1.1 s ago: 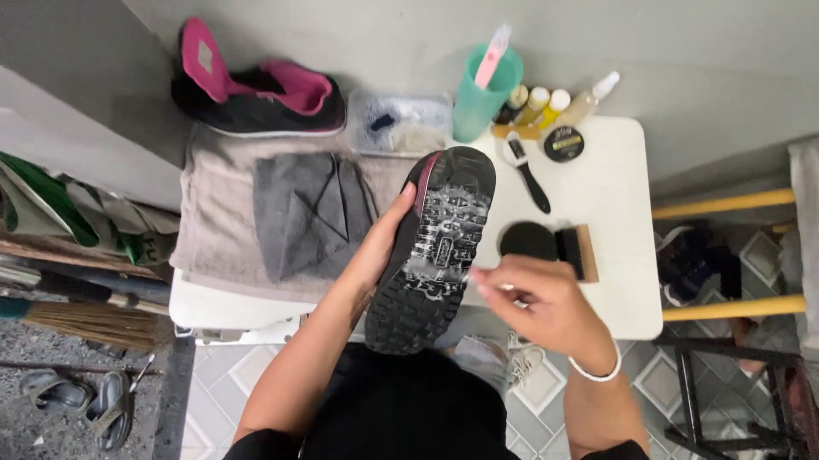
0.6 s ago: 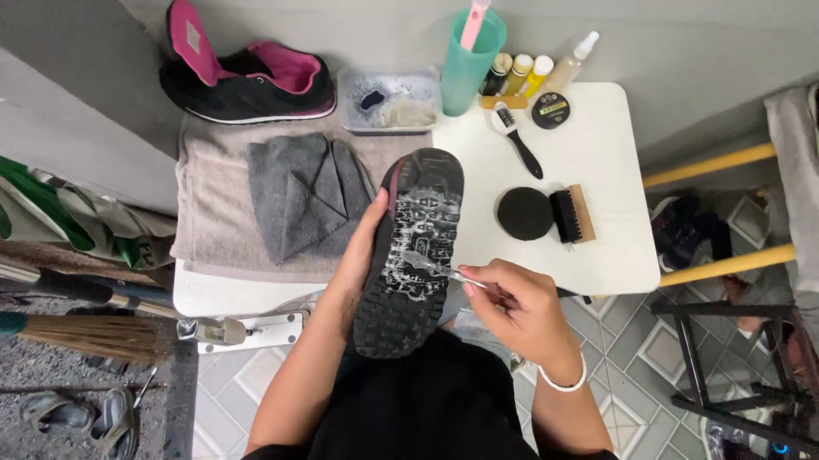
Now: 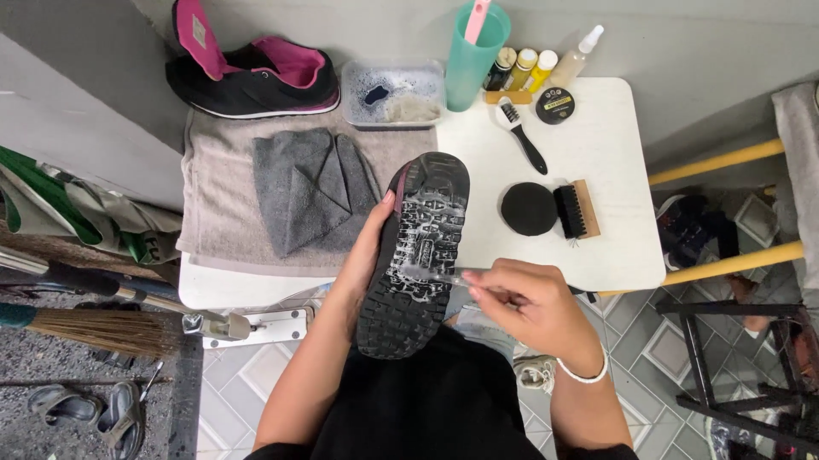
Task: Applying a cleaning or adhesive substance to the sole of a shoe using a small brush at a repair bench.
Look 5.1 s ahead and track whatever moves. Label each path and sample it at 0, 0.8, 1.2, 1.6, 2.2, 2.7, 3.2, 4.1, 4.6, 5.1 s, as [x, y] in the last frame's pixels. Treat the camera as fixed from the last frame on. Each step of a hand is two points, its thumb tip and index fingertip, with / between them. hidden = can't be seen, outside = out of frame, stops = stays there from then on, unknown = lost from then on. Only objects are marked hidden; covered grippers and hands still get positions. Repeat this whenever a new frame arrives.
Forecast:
black sneaker with foamy sole: [413, 256] [389, 237] [349, 217] [351, 234] [364, 231] [367, 213] [384, 230] [384, 221] stops
clear-handled toothbrush: [456, 276] [497, 200] [444, 124] [396, 96] [407, 95] [416, 177] [420, 194] [426, 223] [439, 213] [443, 200]
left hand: [392, 185]/[413, 198] [353, 189]/[379, 198] [305, 170]/[333, 175] [305, 189]/[338, 196] [323, 182]/[341, 182] [360, 155]/[383, 166] [358, 177]/[373, 182] [353, 172]/[360, 176] [353, 186]/[359, 168] [348, 199]/[360, 175]
right hand: [481, 275]/[475, 284] [509, 218]/[502, 205] [447, 133]/[444, 127] [406, 96]/[406, 99] [408, 98]/[408, 96] [425, 179]/[421, 186] [430, 199]/[433, 209] [439, 226]/[440, 230] [452, 214]/[456, 224] [459, 207]/[462, 213]

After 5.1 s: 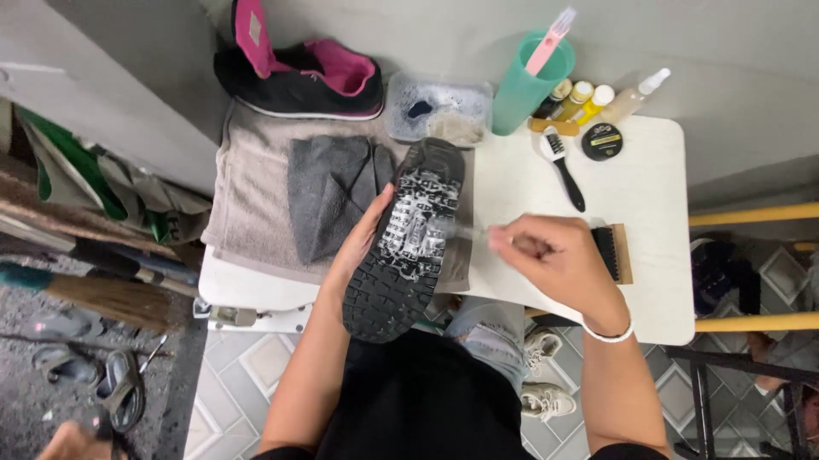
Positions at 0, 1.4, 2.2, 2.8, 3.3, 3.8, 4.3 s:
clear-handled toothbrush: [481, 234] [484, 239] [460, 239] [465, 229] [485, 232] [480, 246] [461, 281]
left hand: [377, 212]/[390, 187] [386, 202]/[396, 195] [390, 190]/[396, 193] [393, 197]/[405, 196] [371, 199]/[385, 190] [381, 202]/[391, 191] [373, 206]/[383, 188]
right hand: [497, 243]/[500, 250] [499, 247]/[499, 256] [469, 249]/[469, 253] [477, 236]/[480, 246] [496, 242]/[497, 251] [492, 250]/[499, 266] [470, 287]/[475, 290]

